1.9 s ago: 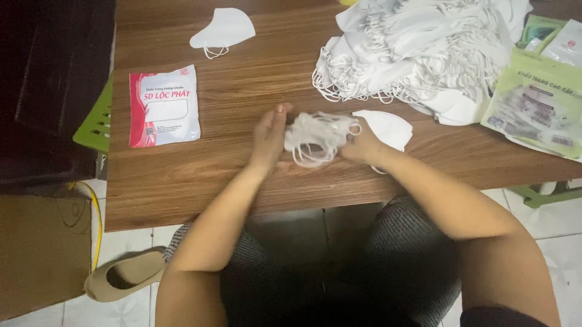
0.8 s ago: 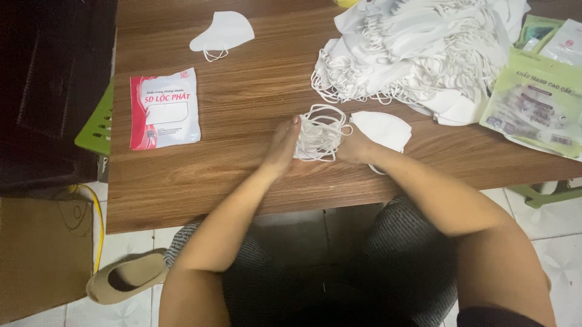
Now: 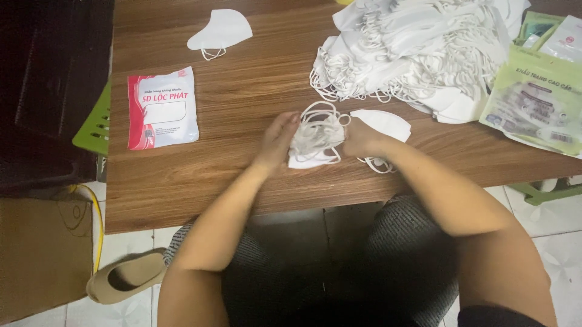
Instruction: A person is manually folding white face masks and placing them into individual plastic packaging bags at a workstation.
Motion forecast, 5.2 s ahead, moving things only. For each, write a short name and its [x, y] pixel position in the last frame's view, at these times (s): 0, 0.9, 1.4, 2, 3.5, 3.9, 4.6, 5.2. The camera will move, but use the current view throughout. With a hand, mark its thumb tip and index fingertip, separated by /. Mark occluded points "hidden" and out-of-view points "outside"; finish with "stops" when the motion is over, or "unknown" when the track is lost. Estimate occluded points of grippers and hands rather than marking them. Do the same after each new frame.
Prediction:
stack of folded white masks: [316, 143] [318, 140] [309, 148] [302, 164] [301, 158] stops
left hand: [297, 118]/[304, 114] [303, 111]/[298, 113] [294, 122]/[282, 118] [289, 124]/[310, 139] [285, 126]/[302, 136] [287, 131]/[298, 139] [287, 129]/[301, 138] [282, 134]/[297, 141]
right hand: [341, 152]/[329, 138] [321, 127]/[327, 105] [316, 142]/[317, 123] [297, 156]/[298, 134] [319, 144]/[320, 121] [312, 145]/[310, 136] [310, 147]/[307, 132] [316, 148]/[308, 136]

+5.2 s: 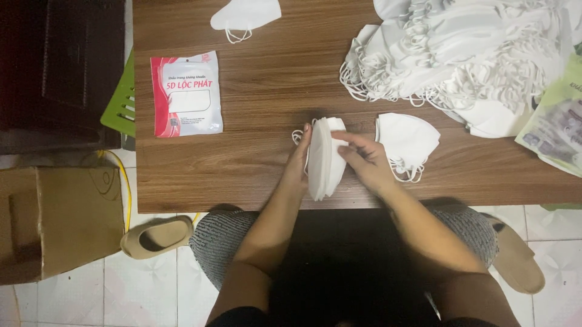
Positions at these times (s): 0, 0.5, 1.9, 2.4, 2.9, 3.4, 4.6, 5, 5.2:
right hand: [341, 150]/[334, 136] [335, 152]/[333, 133] [336, 152]/[331, 137] [334, 152]/[330, 136] [338, 147]/[332, 136] [333, 155]/[331, 128] [334, 151]/[328, 133] [329, 156]/[326, 142] [328, 158]/[326, 142]

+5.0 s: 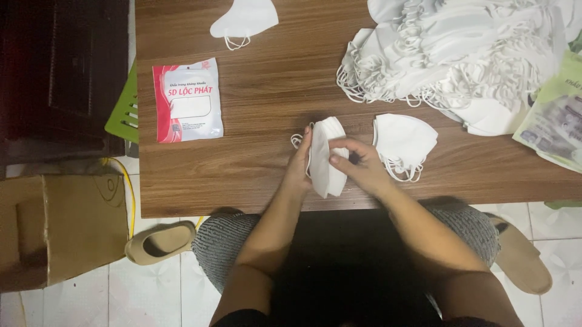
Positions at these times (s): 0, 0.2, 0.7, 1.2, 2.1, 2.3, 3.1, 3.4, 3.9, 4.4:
stack of folded white masks: [326, 156] [327, 156] [327, 155] [327, 155] [333, 158] [336, 156] [322, 134] [323, 135] [329, 141] [329, 147]
single white folded mask: [405, 139] [405, 139] [405, 139] [405, 139] [405, 139] [405, 139] [405, 139] [394, 132] [365, 116] [344, 147]
left hand: [307, 128]/[322, 133] [308, 128]/[322, 132] [309, 128]/[324, 132] [309, 128]/[324, 132] [317, 133]/[317, 137] [327, 142]/[322, 137] [303, 126]/[310, 122] [307, 128]/[311, 123] [312, 126]/[327, 123] [313, 133]/[328, 133]
right hand: [328, 159]/[326, 145] [327, 161]/[326, 145] [332, 157]/[330, 128] [328, 161]/[327, 142] [333, 156]/[344, 120] [339, 154]/[350, 119] [399, 144]/[399, 106] [402, 137]/[397, 116] [379, 131]/[376, 133] [347, 155]/[344, 159]

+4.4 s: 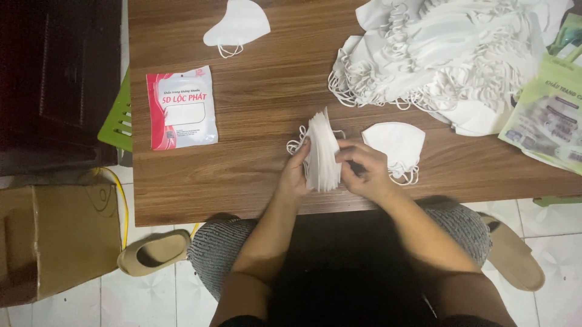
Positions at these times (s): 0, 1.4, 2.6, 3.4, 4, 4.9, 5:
left hand: [306, 139]/[321, 139] [324, 187]/[299, 122] [322, 165]/[316, 143] [326, 162]/[321, 150] [316, 167]/[307, 136] [305, 127]/[311, 138] [312, 124]/[319, 141]
right hand: [339, 160]/[336, 164] [337, 162]/[338, 149] [331, 156]/[339, 153] [333, 151]/[341, 153] [336, 166]/[335, 137] [335, 150]/[329, 137] [336, 151]/[330, 137]

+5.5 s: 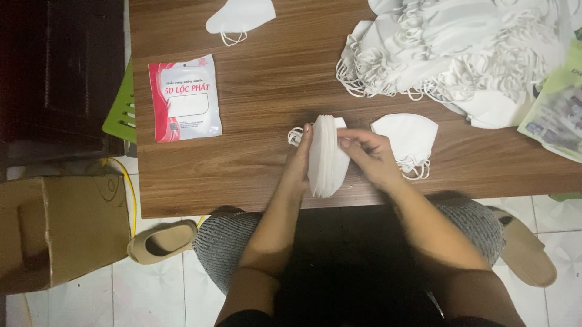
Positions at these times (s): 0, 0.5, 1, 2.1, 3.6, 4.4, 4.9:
right hand: [342, 142]/[335, 133] [339, 150]/[336, 133] [335, 155]/[334, 134] [341, 150]/[341, 116] [340, 142]/[339, 112] [338, 149]/[335, 128] [340, 149]/[337, 121]

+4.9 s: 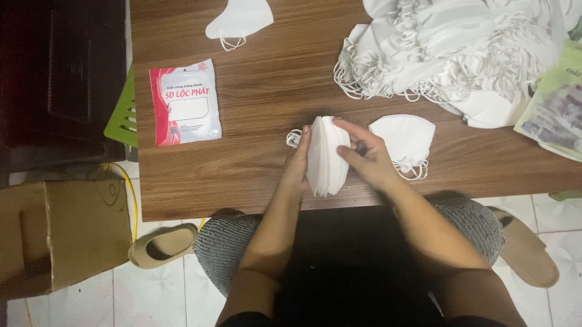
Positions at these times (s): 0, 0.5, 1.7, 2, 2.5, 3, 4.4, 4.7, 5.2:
stack of folded white masks: [327, 155] [328, 154] [329, 154] [328, 154] [333, 137] [312, 128] [297, 127] [255, 123] [244, 127]
green plastic packaging bag: [555, 109] [555, 109] [555, 109] [555, 109] [555, 109] [555, 109] outside [426, 154] [295, 173]
left hand: [307, 128]/[318, 138] [307, 127]/[319, 139] [310, 122]/[318, 131] [312, 127]/[313, 136] [325, 150]/[315, 132] [313, 139]/[290, 119] [293, 141]/[278, 118] [255, 138]/[228, 120] [245, 141]/[215, 126]
right hand: [338, 151]/[336, 124] [332, 156]/[331, 132] [338, 149]/[334, 126] [336, 154]/[346, 111] [353, 135]/[361, 114] [389, 134]/[394, 116] outside [430, 115]/[428, 79] [291, 110]/[290, 111]

